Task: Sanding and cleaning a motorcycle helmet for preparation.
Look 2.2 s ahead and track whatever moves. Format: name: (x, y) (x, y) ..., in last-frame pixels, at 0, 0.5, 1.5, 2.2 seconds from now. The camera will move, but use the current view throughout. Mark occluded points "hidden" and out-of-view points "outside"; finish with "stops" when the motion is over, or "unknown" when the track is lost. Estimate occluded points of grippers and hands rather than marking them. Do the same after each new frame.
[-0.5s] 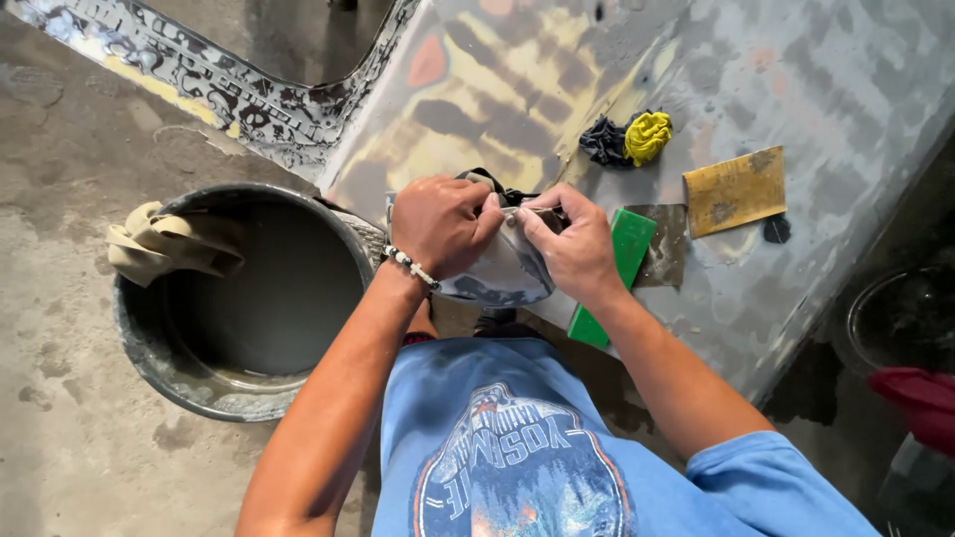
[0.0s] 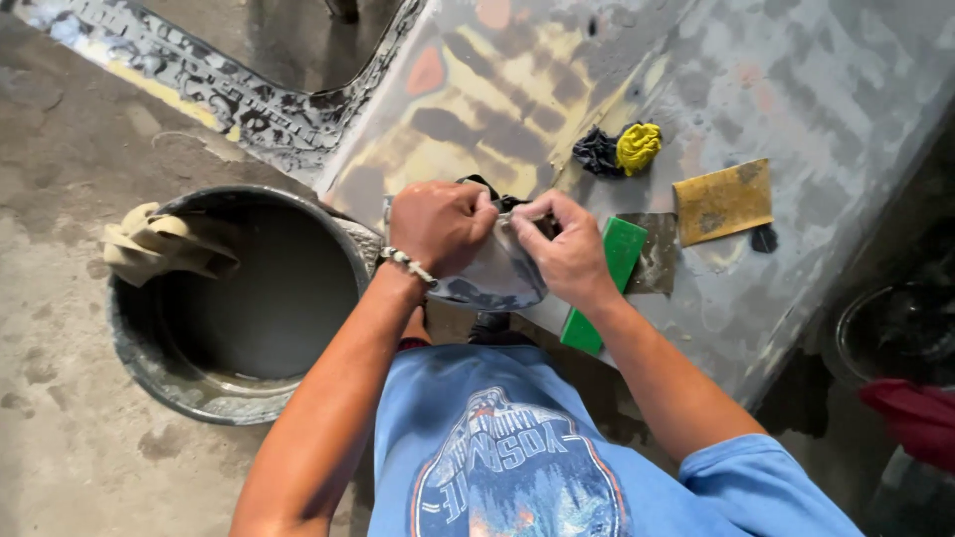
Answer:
small folded sandpaper piece: (522, 219) (520, 217) (519, 221) (551, 232)

